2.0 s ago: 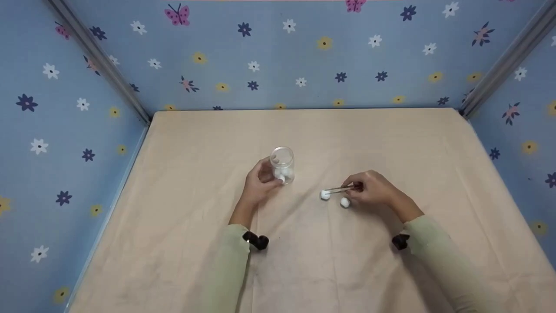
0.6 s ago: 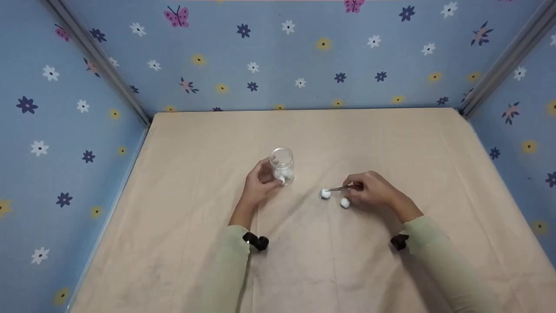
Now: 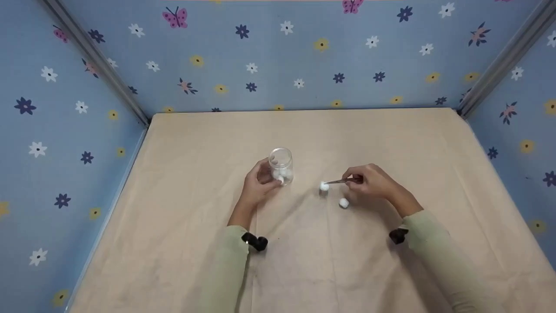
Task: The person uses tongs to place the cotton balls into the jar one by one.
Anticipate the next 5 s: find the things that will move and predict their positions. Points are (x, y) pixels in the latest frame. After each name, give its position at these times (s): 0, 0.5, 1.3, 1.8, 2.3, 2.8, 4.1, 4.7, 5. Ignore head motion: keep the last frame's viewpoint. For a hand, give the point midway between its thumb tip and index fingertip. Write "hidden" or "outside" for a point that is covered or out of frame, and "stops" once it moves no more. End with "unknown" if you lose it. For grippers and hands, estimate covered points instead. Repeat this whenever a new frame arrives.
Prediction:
metal tweezers: (341, 181) (343, 173) (340, 163) (335, 158) (330, 152) (320, 150) (303, 150) stops
white cotton ball: (324, 186) (324, 178) (320, 168) (314, 162) (309, 155) (298, 152) (282, 153) hidden hidden
right hand: (339, 179) (340, 171) (335, 162) (331, 156) (325, 151) (315, 148) (299, 148) stops

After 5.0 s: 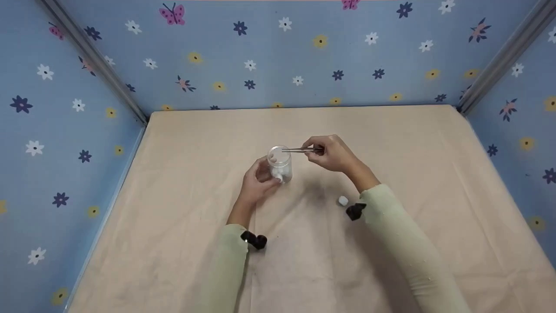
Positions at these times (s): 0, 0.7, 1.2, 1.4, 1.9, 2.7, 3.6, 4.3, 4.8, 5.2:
metal tweezers: (302, 150) (312, 155) (322, 161) (325, 162) (334, 168) (348, 180) (360, 184) (361, 191) stops
right hand: (300, 148) (308, 153) (317, 158) (321, 159) (330, 165) (344, 176) (357, 182) (357, 190) stops

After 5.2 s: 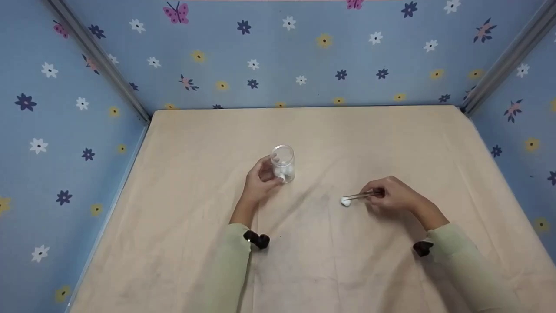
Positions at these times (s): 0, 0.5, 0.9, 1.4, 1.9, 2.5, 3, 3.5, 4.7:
metal tweezers: (363, 195) (363, 195) (363, 193) (365, 189) (368, 179) (367, 171) (363, 165) (356, 163) (341, 153)
white cotton ball: (346, 202) (345, 202) (346, 201) (347, 196) (348, 182) (346, 173) (342, 168) (335, 165) (320, 155)
right hand: (359, 194) (359, 195) (359, 194) (362, 188) (363, 178) (362, 170) (358, 164) (350, 161) (335, 151)

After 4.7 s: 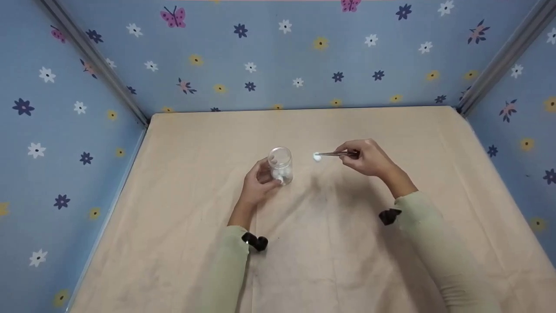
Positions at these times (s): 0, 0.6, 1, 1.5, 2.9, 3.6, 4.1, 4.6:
metal tweezers: (338, 154) (324, 146) (313, 144) (303, 147) (308, 149) (332, 146) (350, 147) (350, 149)
white cotton ball: (317, 156) (303, 151) (293, 148) (284, 151) hidden hidden hidden hidden
right hand: (333, 152) (320, 146) (308, 143) (299, 145) (305, 147) (328, 145) (345, 145) (343, 148)

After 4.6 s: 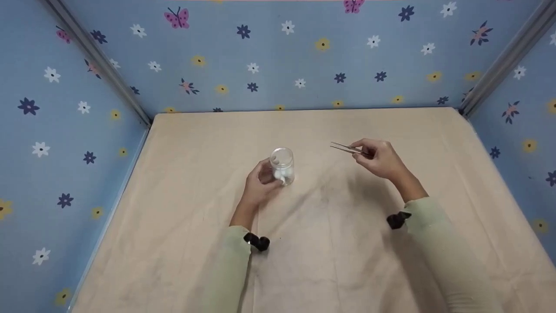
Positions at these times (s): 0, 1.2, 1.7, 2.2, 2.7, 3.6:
metal tweezers: (352, 150) (354, 154) (351, 162) (351, 166) (350, 170) (351, 178)
right hand: (345, 149) (344, 149) (341, 156) (341, 161) (341, 165) (341, 171)

